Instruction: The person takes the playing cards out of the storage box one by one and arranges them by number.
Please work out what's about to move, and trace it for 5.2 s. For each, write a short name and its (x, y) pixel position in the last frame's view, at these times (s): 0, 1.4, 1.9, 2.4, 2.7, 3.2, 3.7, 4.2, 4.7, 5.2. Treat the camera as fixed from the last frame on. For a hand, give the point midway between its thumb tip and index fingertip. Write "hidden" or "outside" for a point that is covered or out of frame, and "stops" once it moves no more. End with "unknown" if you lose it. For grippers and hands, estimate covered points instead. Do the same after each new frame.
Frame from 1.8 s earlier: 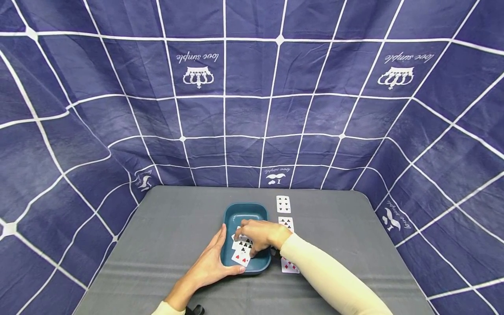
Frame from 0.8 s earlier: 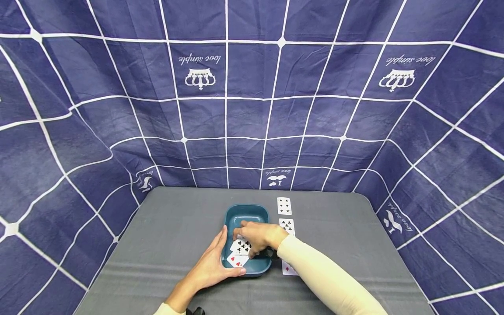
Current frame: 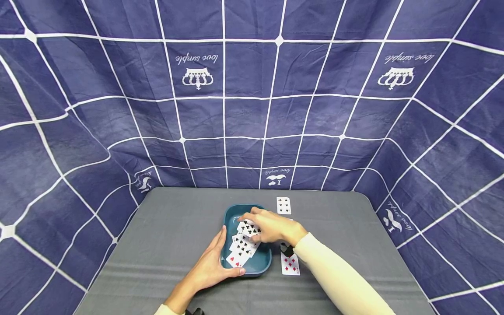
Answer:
ten of clubs playing card: (249, 230) (287, 227) (301, 233) (311, 244) (314, 249) (316, 255) (314, 256) (313, 258) (314, 259) (316, 262)
right hand: (240, 233) (278, 232) (293, 239) (302, 249) (304, 255) (308, 263) (307, 265) (306, 265) (306, 264) (301, 257)

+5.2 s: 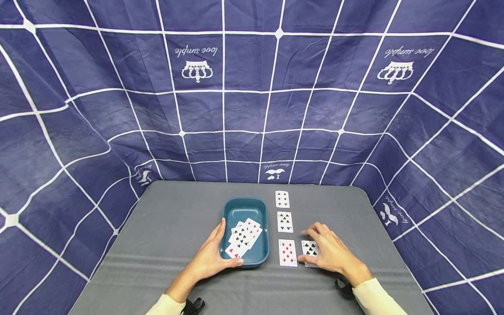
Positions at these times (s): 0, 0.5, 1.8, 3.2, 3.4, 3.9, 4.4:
ten of spades playing card: (242, 239) (242, 239) (239, 239) (242, 231) (244, 230) (248, 228) (262, 226)
right hand: (298, 250) (276, 241) (232, 245) (234, 236) (237, 233) (241, 231) (254, 230)

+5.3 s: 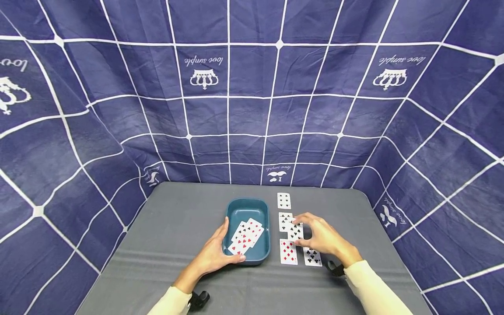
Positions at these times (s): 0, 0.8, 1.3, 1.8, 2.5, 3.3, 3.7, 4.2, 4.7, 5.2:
ten of spades playing card: (295, 230) (324, 240) (334, 249) stops
right hand: (292, 236) (322, 249) (331, 260) (331, 261) (331, 260) (294, 238) (265, 236) (242, 239) (236, 249) (236, 251)

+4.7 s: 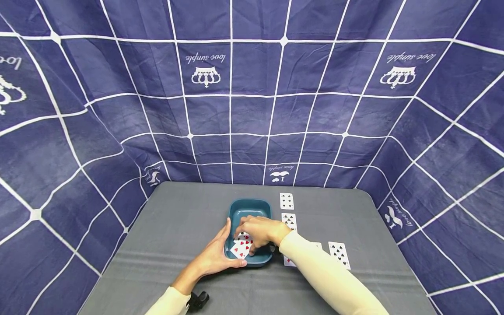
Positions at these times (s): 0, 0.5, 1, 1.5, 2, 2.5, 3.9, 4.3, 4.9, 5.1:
eight of hearts playing card: (243, 247) (242, 248) (243, 246) (242, 240) (246, 229) (253, 219) (294, 210) (301, 212) (308, 220) (309, 223)
right hand: (239, 251) (239, 253) (239, 253) (238, 247) (236, 233) (243, 223) (288, 213) (295, 216) (301, 224) (302, 226)

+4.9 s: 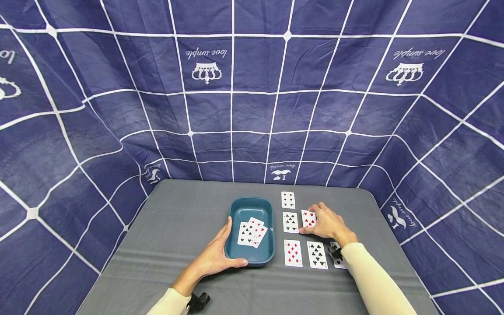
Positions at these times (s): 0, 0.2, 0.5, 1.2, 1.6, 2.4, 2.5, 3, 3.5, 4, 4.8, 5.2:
right hand: (303, 223) (304, 225) (305, 227) (305, 228) (305, 226) (289, 221) (285, 221) (264, 224) (244, 228) (235, 235) (239, 239) (239, 240)

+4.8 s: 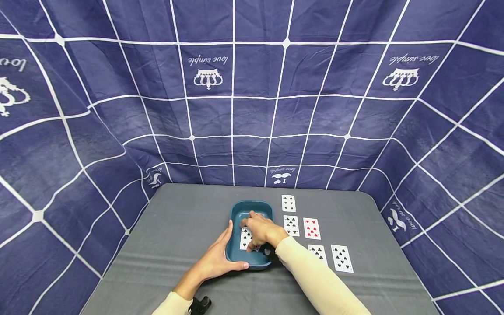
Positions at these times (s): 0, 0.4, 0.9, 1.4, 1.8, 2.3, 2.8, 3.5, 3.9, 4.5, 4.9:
eight of spades playing card: (248, 238) (248, 238) (247, 233) (251, 228) (264, 222) (280, 219) (295, 218) (310, 218) (321, 222) (333, 227) (334, 228)
right hand: (240, 242) (240, 243) (239, 237) (243, 230) (257, 225) (273, 222) (290, 220) (306, 223) (317, 227) (329, 234) (331, 236)

